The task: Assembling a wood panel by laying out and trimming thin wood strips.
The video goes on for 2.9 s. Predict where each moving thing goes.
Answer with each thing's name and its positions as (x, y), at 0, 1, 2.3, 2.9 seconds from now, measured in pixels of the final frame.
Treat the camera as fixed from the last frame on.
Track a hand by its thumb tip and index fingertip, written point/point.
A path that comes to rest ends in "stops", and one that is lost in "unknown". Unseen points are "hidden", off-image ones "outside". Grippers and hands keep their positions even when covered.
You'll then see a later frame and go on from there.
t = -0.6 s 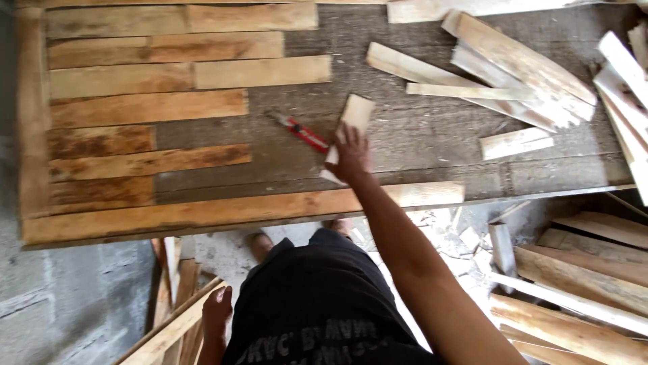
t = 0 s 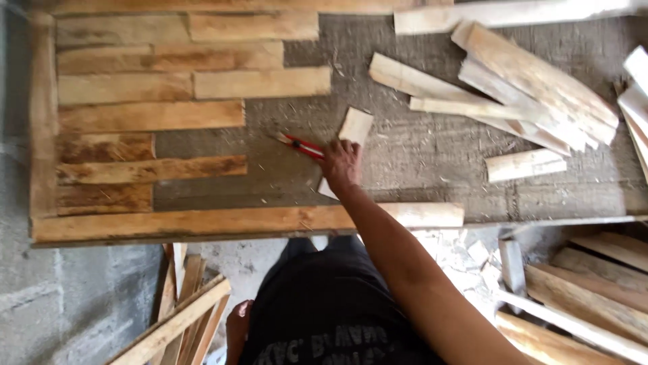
red utility knife: (303, 147) (446, 156) stops
short wide pale wood piece: (346, 148) (334, 166) (356, 157) (359, 161)
narrow pale wood strip: (468, 108) (468, 108) (555, 98) (563, 122)
long pale wood strip: (458, 97) (458, 97) (458, 97) (453, 110)
left hand: (251, 300)/(250, 299) (335, 185)/(315, 169) (354, 168)/(351, 166) (356, 173)/(354, 171)
right hand: (318, 161)/(325, 151) (459, 172)/(467, 168) (543, 139)/(550, 137) (478, 132)/(473, 134)

